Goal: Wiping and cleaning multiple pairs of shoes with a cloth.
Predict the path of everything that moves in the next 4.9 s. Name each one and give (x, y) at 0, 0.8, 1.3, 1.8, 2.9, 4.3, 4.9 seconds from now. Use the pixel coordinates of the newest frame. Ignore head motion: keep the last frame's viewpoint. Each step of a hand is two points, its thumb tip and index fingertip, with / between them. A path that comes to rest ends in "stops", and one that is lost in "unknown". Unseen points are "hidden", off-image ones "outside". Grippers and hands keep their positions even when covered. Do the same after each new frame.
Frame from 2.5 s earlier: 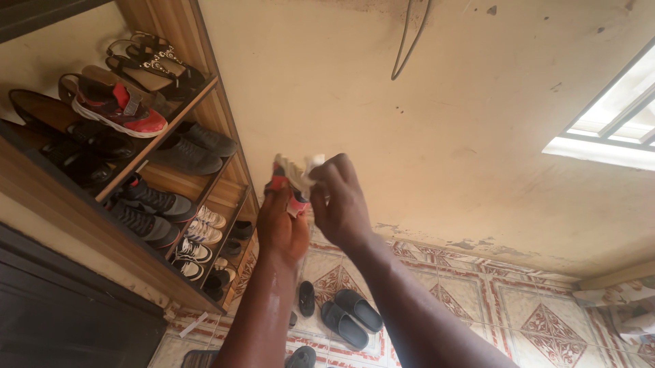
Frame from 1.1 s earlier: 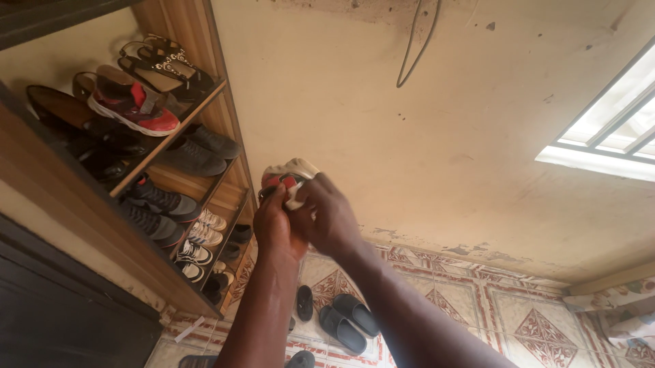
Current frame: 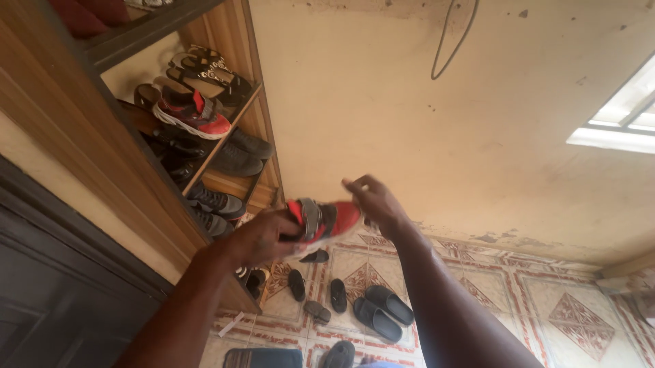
small red and black sneaker: (321, 220) (316, 174) (301, 169) (280, 177) (258, 160) (241, 169) (230, 171)
left hand: (303, 252)/(304, 251) (313, 181)/(307, 177) (300, 165)/(291, 157) (272, 170)/(268, 170) (250, 158)/(248, 152) (229, 163)/(226, 162) (229, 167)/(216, 165)
right hand: (346, 181)/(351, 193) (333, 170)/(340, 174) (317, 166)/(322, 174) (293, 186)/(297, 177) (281, 165)/(261, 159) (263, 178)/(246, 170) (263, 181)/(244, 174)

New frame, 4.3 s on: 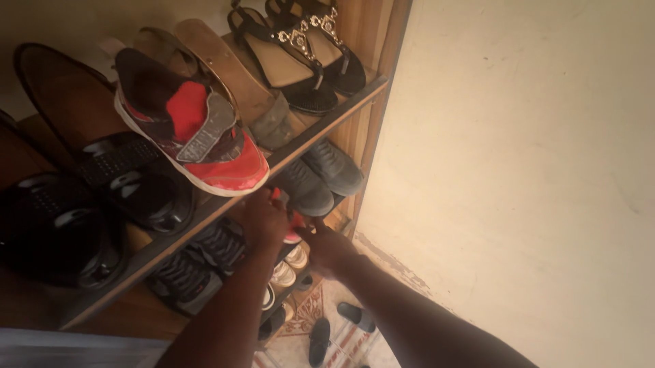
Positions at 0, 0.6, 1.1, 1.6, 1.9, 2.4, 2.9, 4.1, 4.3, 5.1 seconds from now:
small red and black sneaker: (289, 218) (274, 207) (271, 202) (279, 213) (251, 230) stops
small red and black sneaker: (192, 128) (192, 128) (192, 128) (192, 128) (192, 128) (182, 98) (192, 102) (91, 180) (127, 247) outside
left hand: (276, 199)/(272, 195) (276, 202)/(257, 189) (270, 225)/(261, 209) (284, 224)/(291, 216) (292, 219)/(295, 208) (232, 202)/(242, 205) (145, 146)/(211, 166) unknown
right hand: (314, 257)/(294, 227) (311, 262)/(289, 231) (295, 234)/(281, 206) (292, 218)/(285, 201) (278, 185)/(281, 179) (168, 145)/(213, 86) (195, 135)/(224, 124) unknown

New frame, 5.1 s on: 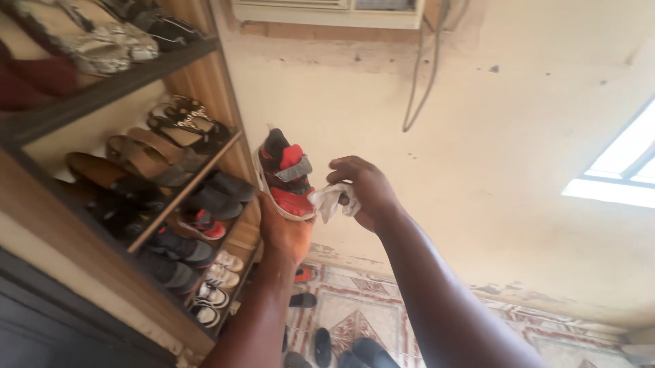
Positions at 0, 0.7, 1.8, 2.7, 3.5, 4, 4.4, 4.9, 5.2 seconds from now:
small red and black sneaker: (286, 177) (410, 213) (296, 199) (326, 210) (344, 264) (372, 269) (358, 246) stops
white wiping cloth: (334, 200) (443, 219) (313, 242) (350, 217) (350, 260) (361, 266) (376, 235) (377, 235) hidden
left hand: (257, 190)/(283, 171) (394, 228)/(418, 205) (281, 226)/(308, 214) (322, 230)/(338, 213) (303, 240)/(290, 235) (352, 270)/(344, 260) (360, 268)/(357, 259) (359, 255)/(356, 245) (360, 253)/(362, 251)
right hand: (340, 169)/(329, 164) (456, 208)/(452, 207) (321, 254)/(309, 225) (350, 218)/(348, 203) (348, 258)/(343, 252) (358, 262)/(354, 263) (379, 226)/(364, 222) (372, 246)/(370, 234) (373, 248)/(366, 238)

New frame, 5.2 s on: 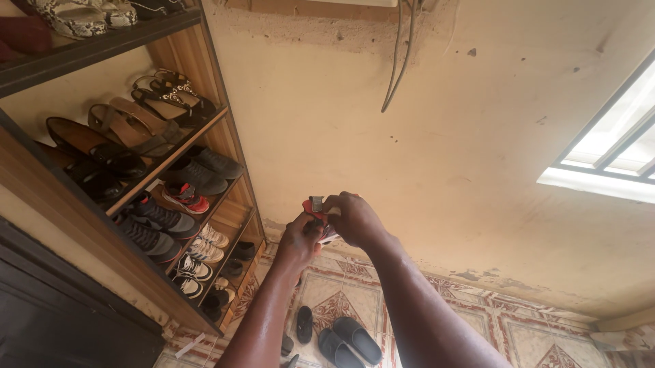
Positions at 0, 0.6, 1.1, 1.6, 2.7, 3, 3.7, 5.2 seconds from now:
white wiping cloth: hidden hidden hidden hidden (338, 186) (351, 207) (336, 214) hidden
left hand: (321, 225)/(324, 224) (321, 223)/(325, 222) (305, 228)/(314, 225) (319, 227)/(321, 215) (312, 231)/(310, 220) (311, 230)/(307, 218) (312, 225)/(312, 227) (300, 219)/(304, 223)
right hand: (331, 219)/(326, 210) (331, 217)/(323, 211) (322, 228)/(320, 224) (327, 217)/(323, 212) (326, 185)/(330, 187) (336, 180)/(335, 185) (324, 192)/(322, 192) (313, 239)/(305, 227)

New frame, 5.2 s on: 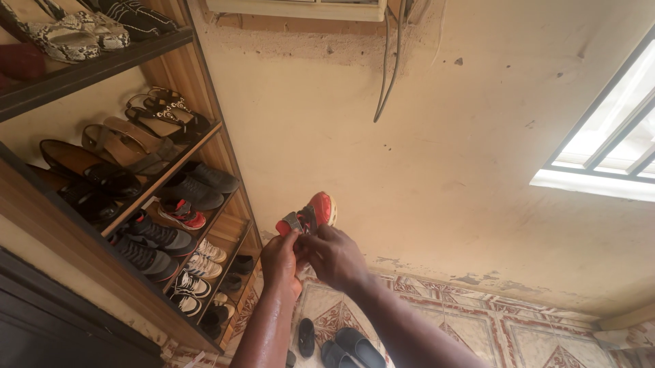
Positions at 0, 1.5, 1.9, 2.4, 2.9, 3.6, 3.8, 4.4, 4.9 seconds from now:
small red and black sneaker: (308, 217) (313, 215) (319, 223) (320, 233) (329, 230) (309, 223) (311, 227) (302, 238) (314, 234)
white wiping cloth: hidden hidden hidden (345, 258) (350, 255) (362, 223) (365, 197) (308, 234) (346, 212)
left hand: (295, 230)/(299, 234) (309, 229)/(310, 229) (291, 219)/(303, 228) (292, 222)/(312, 224) (306, 223)/(322, 221) (309, 227)/(320, 234) (324, 230)/(323, 244) (337, 249)/(338, 236) (347, 256)/(339, 246)
right hand: (308, 250)/(300, 239) (332, 211)/(346, 204) (340, 215)/(351, 207) (338, 225)/(346, 216) (346, 226)/(349, 217) (374, 213)/(372, 203) (366, 198)/(369, 193) (306, 239)/(305, 235) (350, 208)/(349, 206)

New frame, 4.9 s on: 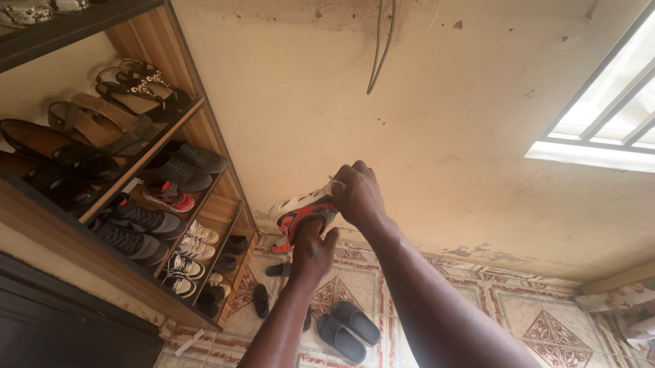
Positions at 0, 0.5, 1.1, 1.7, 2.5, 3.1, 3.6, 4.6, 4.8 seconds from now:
small red and black sneaker: (302, 210) (326, 204) (290, 211) (284, 215) (289, 216) (290, 213) (294, 208) (309, 211) (316, 208)
white wiping cloth: (334, 186) (281, 227) (306, 186) (316, 174) (297, 214) (303, 196) (309, 187) (346, 179) (356, 172)
left hand: (336, 231)/(327, 221) (339, 234)/(329, 211) (321, 225)/(310, 220) (316, 215)/(311, 226) (317, 215)/(318, 210) (326, 223)/(320, 222) (328, 222)/(325, 227) (328, 226)/(322, 234) (331, 225)/(329, 227)
right hand: (337, 182)/(337, 180) (280, 229)/(278, 226) (330, 175)/(331, 175) (342, 149)/(327, 150) (296, 212)/(289, 211) (310, 194)/(303, 188) (312, 198)/(305, 186) (342, 174)/(350, 174) (363, 176)/(363, 165)

